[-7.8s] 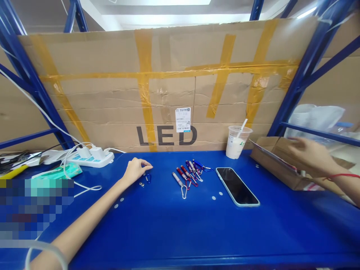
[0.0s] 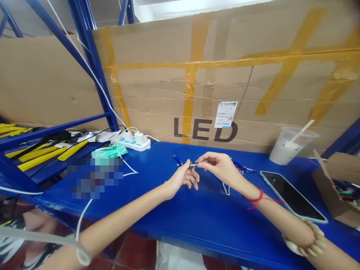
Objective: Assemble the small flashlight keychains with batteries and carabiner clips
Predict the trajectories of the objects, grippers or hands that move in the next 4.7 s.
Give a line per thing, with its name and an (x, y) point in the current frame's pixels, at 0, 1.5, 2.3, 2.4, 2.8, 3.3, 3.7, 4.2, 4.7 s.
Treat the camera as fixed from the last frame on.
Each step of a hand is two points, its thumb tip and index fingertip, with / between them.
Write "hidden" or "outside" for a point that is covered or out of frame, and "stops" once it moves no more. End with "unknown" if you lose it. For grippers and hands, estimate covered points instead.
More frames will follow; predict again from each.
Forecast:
green flashlight keychain: (193, 165) (192, 167) (192, 170) (192, 170) (193, 170) (195, 165) (203, 155) outside hidden
small cardboard box: (340, 191) (340, 191) (340, 191) (340, 191) (340, 191) (340, 191) (340, 191) (340, 191) outside
left hand: (192, 157)/(197, 173) (193, 164)/(195, 170) (192, 166)/(194, 170) (192, 166)/(194, 172) (194, 166)/(193, 171) (197, 168)/(193, 166) (201, 173)/(195, 171) (194, 163)/(189, 163) (192, 161)/(187, 161)
right hand: (197, 163)/(198, 164) (194, 170)/(191, 165) (195, 176)/(188, 169) (194, 177)/(189, 169) (194, 176)/(190, 171) (198, 167)/(193, 167) (205, 158)/(199, 151) (334, 178)/(348, 177) (349, 195)/outside

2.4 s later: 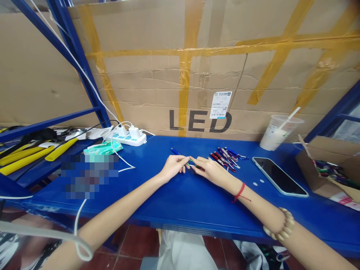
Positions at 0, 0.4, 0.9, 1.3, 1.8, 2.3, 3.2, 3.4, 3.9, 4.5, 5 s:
blue flashlight body: (175, 151) (175, 151) (175, 151) (175, 151) (175, 151) (175, 151) (175, 151) (175, 151) (175, 154) (179, 157) (180, 157)
green flashlight keychain: (191, 161) (191, 161) (194, 156) (201, 145) (337, 165) hidden hidden hidden hidden hidden hidden
small cardboard box: (332, 171) (332, 171) (332, 171) (332, 171) (332, 171) (359, 168) outside stops
button battery: (180, 164) (180, 164) (180, 164) (180, 164) (180, 164) (180, 164) (180, 164) (180, 164) (181, 164) (186, 153) (187, 154)
left hand: (191, 157)/(192, 163) (193, 156)/(191, 162) (195, 158)/(192, 157) (200, 163)/(194, 162) (193, 154)/(187, 155) (191, 152)/(185, 153) (179, 152)/(183, 148) (171, 152)/(177, 147) (175, 153)/(176, 154) (183, 158)/(186, 155) (185, 158)/(187, 154)
right hand: (193, 167)/(187, 160) (193, 166)/(189, 162) (196, 158)/(191, 158) (203, 148)/(197, 142) (316, 158)/(326, 157) (326, 171)/(342, 159) (199, 166)/(195, 160) (184, 165)/(181, 163) (182, 164)/(181, 165) (190, 155)/(189, 154) (190, 156)/(188, 155)

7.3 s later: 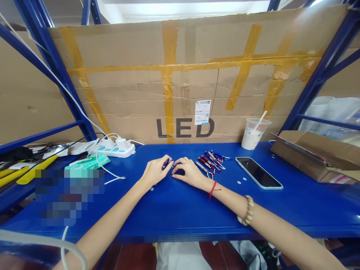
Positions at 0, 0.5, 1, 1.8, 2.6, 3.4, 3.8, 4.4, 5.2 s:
blue flashlight body: (166, 163) (167, 163) (169, 165) (156, 157) (157, 161) (161, 161) (163, 161) (169, 170) (165, 163)
button battery: (173, 174) (175, 159) (173, 162) hidden hidden hidden hidden hidden hidden
left hand: (172, 162)/(170, 163) (174, 163)/(173, 163) (174, 166)/(173, 165) (162, 157)/(160, 157) (161, 168)/(158, 162) (175, 165)/(165, 161) (176, 161)/(166, 163) (180, 172)/(176, 172) (174, 161)/(168, 165)
right hand: (173, 176)/(173, 174) (177, 161)/(173, 159) (175, 164)/(173, 164) (177, 164)/(174, 160) (177, 165)/(174, 165) (174, 167)/(172, 166) (176, 165)/(173, 164) (176, 166)/(171, 165) (179, 167)/(179, 163)

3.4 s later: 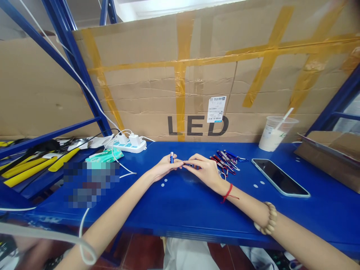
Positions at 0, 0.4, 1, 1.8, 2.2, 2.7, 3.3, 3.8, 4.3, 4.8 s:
blue flashlight body: (172, 158) (174, 158) (180, 167) (176, 160) (179, 163) (183, 161) (184, 166) (184, 164) (185, 163) (174, 158)
left hand: (186, 163)/(176, 158) (187, 159)/(177, 160) (191, 170)/(186, 169) (185, 159)/(179, 162) (185, 162)/(181, 165) (185, 161)/(185, 167) (187, 167)/(187, 168) (187, 170)/(187, 172) (189, 166)/(191, 161) (181, 156)/(178, 160)
right hand: (185, 165)/(183, 163) (187, 163)/(184, 162) (187, 163)/(182, 163) (190, 165)/(189, 161) (192, 166)/(189, 166) (188, 160)/(187, 160) (188, 163)/(189, 166) (187, 168)/(189, 170) (187, 164)/(191, 170) (186, 171)/(183, 164)

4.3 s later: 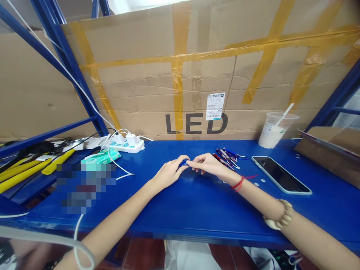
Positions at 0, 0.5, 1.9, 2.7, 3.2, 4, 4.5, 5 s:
blue flashlight body: (183, 163) (173, 157) (177, 162) (181, 159) (183, 159) (183, 169) (202, 167) (213, 166)
blue end cap with carabiner: hidden (183, 164) (186, 168) (192, 154) (189, 156) (194, 173) (211, 176) (221, 177)
left hand: (188, 165)/(190, 161) (179, 155)/(177, 160) (184, 162)/(180, 165) (185, 160)/(186, 160) (186, 162)/(187, 162) (186, 170)/(188, 169) (179, 162)/(184, 160) (180, 162)/(185, 161)
right hand: (186, 164)/(190, 170) (185, 170)/(182, 164) (185, 171)/(185, 173) (192, 156)/(189, 158) (189, 158)/(187, 161) (192, 168)/(194, 166) (209, 171)/(208, 170) (211, 161)/(222, 148)

